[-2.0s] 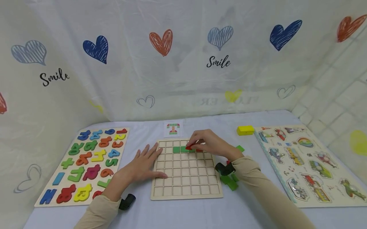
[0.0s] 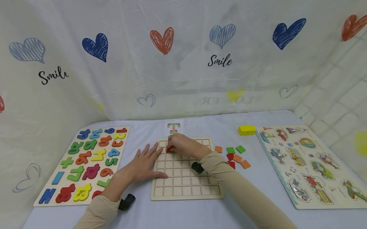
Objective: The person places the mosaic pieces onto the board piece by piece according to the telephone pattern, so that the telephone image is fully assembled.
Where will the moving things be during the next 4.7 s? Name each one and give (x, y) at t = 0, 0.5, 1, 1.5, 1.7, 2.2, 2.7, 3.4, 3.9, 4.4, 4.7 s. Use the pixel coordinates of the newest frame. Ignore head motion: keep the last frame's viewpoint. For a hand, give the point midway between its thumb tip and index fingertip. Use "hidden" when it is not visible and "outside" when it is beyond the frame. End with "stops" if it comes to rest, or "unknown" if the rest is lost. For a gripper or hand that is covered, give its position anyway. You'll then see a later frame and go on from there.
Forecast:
green square mosaic tile: (241, 149) (241, 149) (241, 149) (241, 150) (241, 150) (241, 150) (241, 150) (241, 150) (242, 149) (230, 144) (212, 143)
right hand: (173, 152) (173, 151) (173, 154) (199, 153) (216, 151) (245, 152) (245, 152) (246, 152) (245, 152) (233, 145) (216, 145)

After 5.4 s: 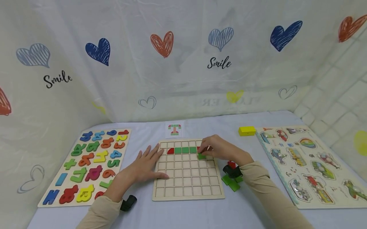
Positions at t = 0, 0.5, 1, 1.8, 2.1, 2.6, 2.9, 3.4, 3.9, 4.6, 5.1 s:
green square mosaic tile: (239, 179) (239, 179) (239, 179) (239, 179) (239, 179) (239, 179) (238, 178) (238, 178) (239, 177) (193, 151) (172, 156)
right hand: (205, 156) (205, 156) (205, 155) (207, 157) (217, 156) (237, 178) (240, 180) (240, 182) (242, 179) (198, 154) (176, 156)

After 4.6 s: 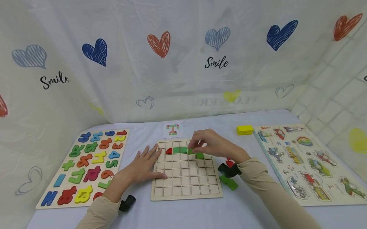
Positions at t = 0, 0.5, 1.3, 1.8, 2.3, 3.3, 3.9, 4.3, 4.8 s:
green square mosaic tile: (191, 151) (170, 156) stops
right hand: (196, 153) (174, 156) (171, 155) (171, 156) (171, 157) (205, 145) (220, 151) stops

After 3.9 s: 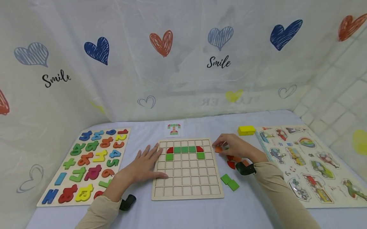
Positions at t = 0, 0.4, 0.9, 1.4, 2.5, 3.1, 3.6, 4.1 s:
orange square mosaic tile: (218, 149) (218, 150) (219, 149) (219, 150) (185, 153) (184, 156) stops
right hand: (221, 151) (221, 150) (223, 150) (223, 151) (188, 154) stops

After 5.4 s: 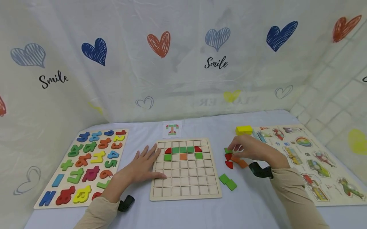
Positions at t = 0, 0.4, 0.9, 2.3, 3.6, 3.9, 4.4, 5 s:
orange square mosaic tile: (235, 158) (235, 158) (234, 157) (225, 151) (184, 162) stops
right hand: (235, 156) (239, 160) (238, 159) (228, 152) (186, 162) stops

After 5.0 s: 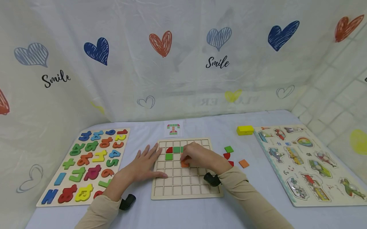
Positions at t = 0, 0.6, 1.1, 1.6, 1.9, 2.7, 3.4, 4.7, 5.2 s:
orange square mosaic tile: (244, 163) (244, 163) (244, 163) (244, 163) (244, 164) (243, 163) (244, 162) (187, 164) (185, 171)
right hand: (187, 164) (188, 164) (190, 164) (230, 158) (246, 165) (247, 166) (247, 164) (191, 166) (188, 172)

